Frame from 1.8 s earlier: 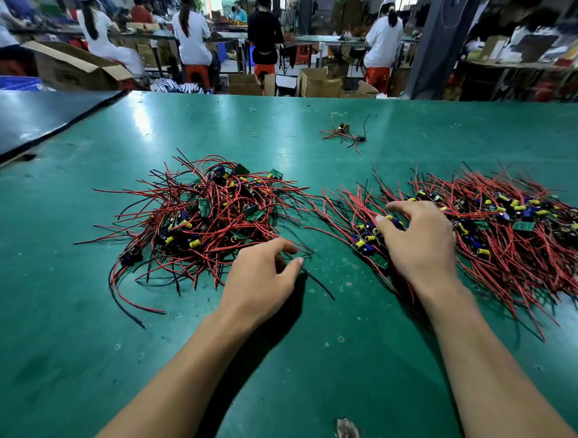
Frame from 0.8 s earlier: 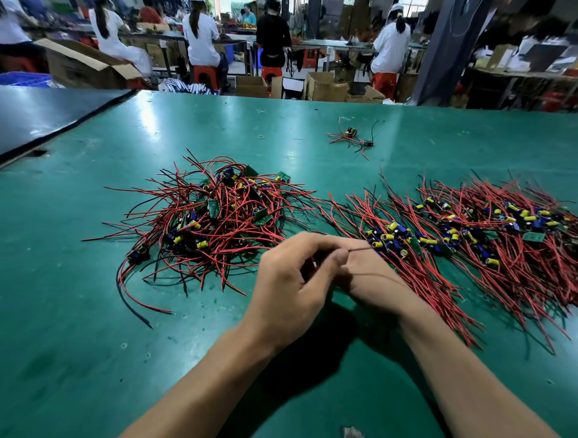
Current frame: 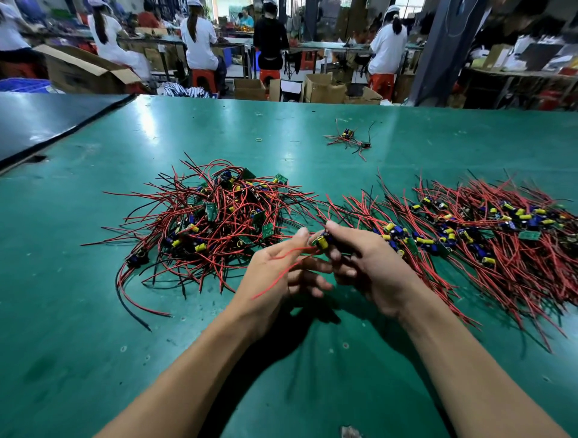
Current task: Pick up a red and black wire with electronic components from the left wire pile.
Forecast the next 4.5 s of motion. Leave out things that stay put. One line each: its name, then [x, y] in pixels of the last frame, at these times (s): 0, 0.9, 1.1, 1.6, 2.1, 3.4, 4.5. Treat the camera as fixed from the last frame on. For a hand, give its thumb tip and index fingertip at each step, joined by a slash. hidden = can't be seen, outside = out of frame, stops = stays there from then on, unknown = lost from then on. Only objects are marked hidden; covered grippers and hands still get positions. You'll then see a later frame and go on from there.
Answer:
small circuit board with red and black wires: [322, 241] [332, 251] [336, 260] [322, 273] [310, 280] [307, 285] [298, 233]
left hand: [309, 234]/[326, 250] [329, 265]/[329, 265] [333, 258]/[340, 269] [327, 256]/[332, 264] [321, 264]/[325, 264] [322, 271]/[324, 272] [297, 231]/[298, 219]
right hand: [326, 225]/[322, 243] [338, 214]/[322, 227] [334, 219]/[323, 237] [316, 229]/[312, 247] [309, 235]/[299, 249] [333, 221]/[324, 237] [303, 267]/[306, 267]

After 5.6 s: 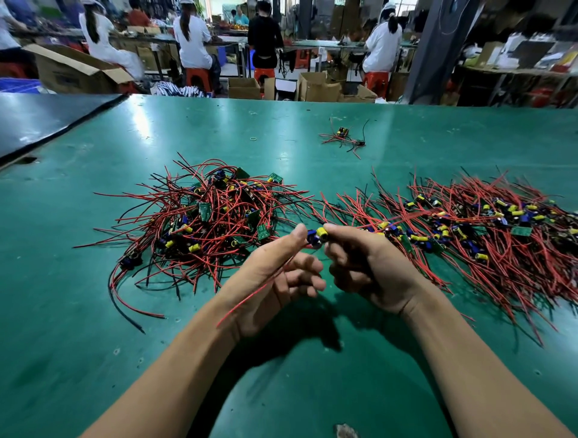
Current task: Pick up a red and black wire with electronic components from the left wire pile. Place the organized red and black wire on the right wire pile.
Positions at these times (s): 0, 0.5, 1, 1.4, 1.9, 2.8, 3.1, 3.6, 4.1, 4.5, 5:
small circuit board with red and black wires: [317, 237] [326, 252] [310, 284] [307, 287] [309, 294] [352, 224] [365, 229] hidden hidden hidden hidden
bunch of straightened red wires with circuit boards: [390, 233] [390, 233] [390, 233] [390, 233] [390, 233] [378, 239] [376, 240] [390, 228] [421, 235] [440, 236] [437, 232]
left hand: [307, 233]/[324, 243] [325, 250]/[334, 268] [326, 262]/[322, 274] [321, 263]/[319, 275] [327, 272]/[324, 282] [291, 227]/[302, 231] [294, 250]/[300, 249] [293, 252]/[298, 252] [293, 252]/[299, 253] [293, 251]/[298, 251] [276, 247]/[271, 232]
right hand: [323, 228]/[343, 257] [320, 226]/[317, 247] [314, 227]/[309, 252] [319, 219]/[303, 247] [354, 203]/[345, 236] [337, 227]/[342, 216] [334, 253]/[362, 219] [379, 238]/[389, 207] [398, 224]/[432, 196] [345, 229]/[353, 216] [375, 222]/[371, 222]

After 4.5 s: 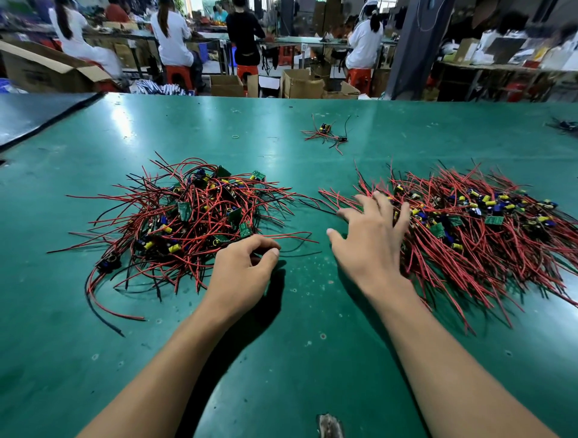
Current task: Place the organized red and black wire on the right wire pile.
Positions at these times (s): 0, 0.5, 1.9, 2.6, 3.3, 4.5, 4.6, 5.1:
small circuit board with red and black wires: [245, 230] hidden [286, 245] [296, 281] [296, 292] [298, 302] [298, 300] [295, 297]
left hand: [275, 247]/[280, 247] [258, 244]/[252, 230] [288, 223]/[310, 229] [302, 268]/[306, 272] [306, 270]/[306, 277] [313, 273]/[304, 287] stops
right hand: [327, 224]/[334, 210] [356, 216]/[352, 216] [293, 226]/[282, 230] [289, 237]/[299, 263] [299, 223]/[316, 241] [311, 220]/[307, 233] [319, 212]/[313, 232] [333, 201]/[321, 231]

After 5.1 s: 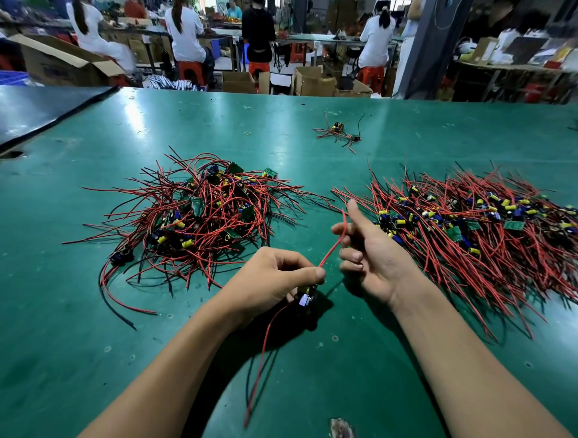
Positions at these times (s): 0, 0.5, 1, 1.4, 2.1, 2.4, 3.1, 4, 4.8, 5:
small circuit board with red and black wires: [306, 296] [282, 230] [291, 218] [318, 217] [308, 262] [309, 272] [299, 280] [295, 282] [297, 289] [293, 280]
left hand: [324, 273]/[318, 284] [268, 211]/[270, 216] [274, 213]/[269, 211] [298, 237]/[305, 225] [308, 244]/[322, 256] [311, 258]/[318, 264] [308, 264]/[308, 268] [311, 254]/[311, 265] [317, 262]/[321, 269] [309, 252]/[312, 263]
right hand: [348, 200]/[335, 230] [280, 271]/[294, 268] [312, 211]/[307, 235] [328, 204]/[327, 230] [308, 231]/[311, 226] [306, 236]/[309, 232] [299, 239]/[302, 257] [302, 229]/[298, 250] [329, 210]/[322, 238] [299, 228]/[287, 247]

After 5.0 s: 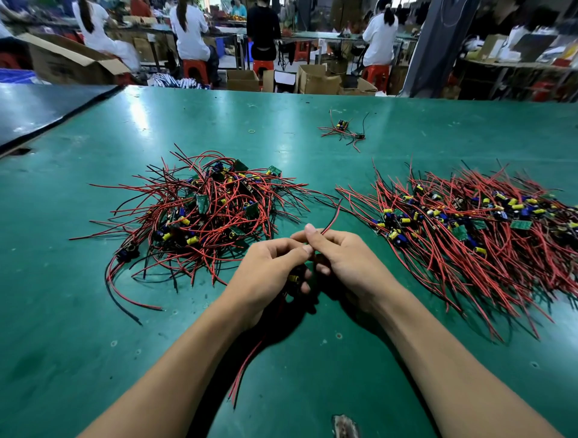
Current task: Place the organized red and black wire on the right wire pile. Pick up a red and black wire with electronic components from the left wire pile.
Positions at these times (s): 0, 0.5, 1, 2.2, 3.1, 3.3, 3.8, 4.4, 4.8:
small circuit board with red and black wires: [296, 277] [300, 293] [303, 275] hidden hidden hidden hidden hidden hidden
small circuit board with red and black wires: hidden hidden hidden hidden hidden hidden [291, 246] [293, 249] [318, 235]
left hand: [312, 249]/[316, 260] [325, 268]/[322, 279] [314, 239]/[318, 259] [269, 234]/[260, 218] [276, 235]/[277, 239] [292, 232]/[290, 239] [354, 300]/[343, 299] [346, 292]/[344, 290] [314, 245]/[315, 228]
right hand: [303, 225]/[291, 245] [334, 206]/[329, 228] [371, 184]/[349, 221] [331, 226]/[332, 217] [310, 243]/[311, 242] [313, 241]/[315, 228] [296, 247]/[293, 220] [305, 246]/[297, 233] [326, 237]/[314, 223]

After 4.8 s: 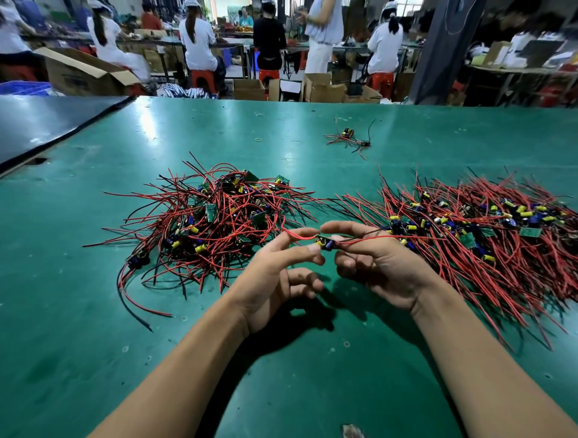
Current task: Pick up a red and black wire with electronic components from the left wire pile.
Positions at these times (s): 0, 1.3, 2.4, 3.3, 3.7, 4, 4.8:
small circuit board with red and black wires: [326, 243] [323, 255] [317, 283] [308, 299] [309, 303] [304, 299] [306, 299]
left hand: [321, 253]/[323, 236] [325, 245]/[327, 255] [326, 268]/[325, 273] stops
right hand: [334, 246]/[322, 231] [321, 234]/[324, 239] [341, 220]/[337, 238] [331, 224]/[323, 245] [348, 211]/[333, 227] [330, 231]/[327, 237] [342, 219]/[352, 245]

